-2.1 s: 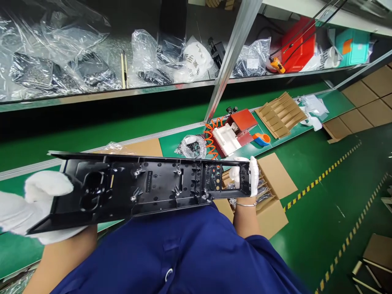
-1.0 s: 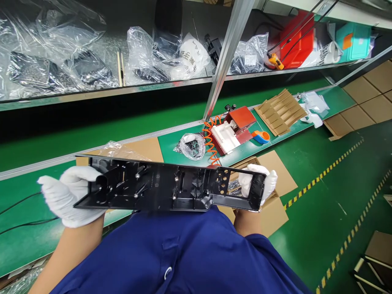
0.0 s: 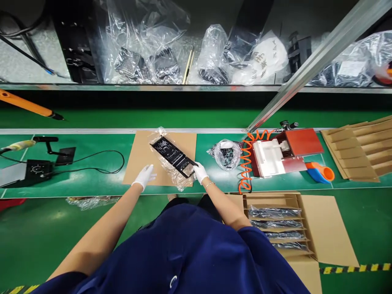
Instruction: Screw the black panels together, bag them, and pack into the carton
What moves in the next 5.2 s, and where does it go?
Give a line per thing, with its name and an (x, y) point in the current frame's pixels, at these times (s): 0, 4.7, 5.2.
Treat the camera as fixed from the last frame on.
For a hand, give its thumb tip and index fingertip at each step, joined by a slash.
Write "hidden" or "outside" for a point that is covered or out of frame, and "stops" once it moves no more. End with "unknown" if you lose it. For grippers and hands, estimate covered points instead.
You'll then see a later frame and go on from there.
long black plastic panel: (173, 156) (172, 152) (159, 158)
yellow-handled corded soldering iron: (22, 145) hidden (151, 140)
left hand: (153, 163)/(152, 163) (162, 146)/(164, 148) (149, 151)/(149, 150)

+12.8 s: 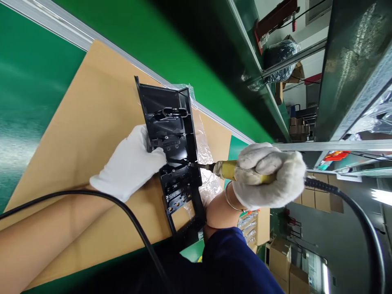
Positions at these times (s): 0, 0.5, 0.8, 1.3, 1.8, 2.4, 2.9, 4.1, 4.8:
right hand: (295, 151)/(259, 175) (269, 147)/(243, 144) (288, 151)/(257, 163) (281, 149)/(259, 153) (276, 149)/(258, 158) (280, 151)/(253, 159) (282, 149)/(257, 155) (283, 146)/(250, 157) (277, 146)/(254, 166)

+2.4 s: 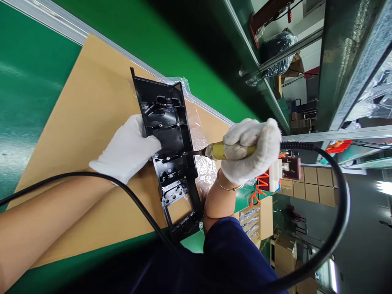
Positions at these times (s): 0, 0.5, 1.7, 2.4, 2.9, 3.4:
left hand: (157, 143)/(167, 128) (161, 142)/(171, 130) (166, 142)/(172, 129) (161, 143)/(172, 130) (160, 143)/(170, 130) unknown

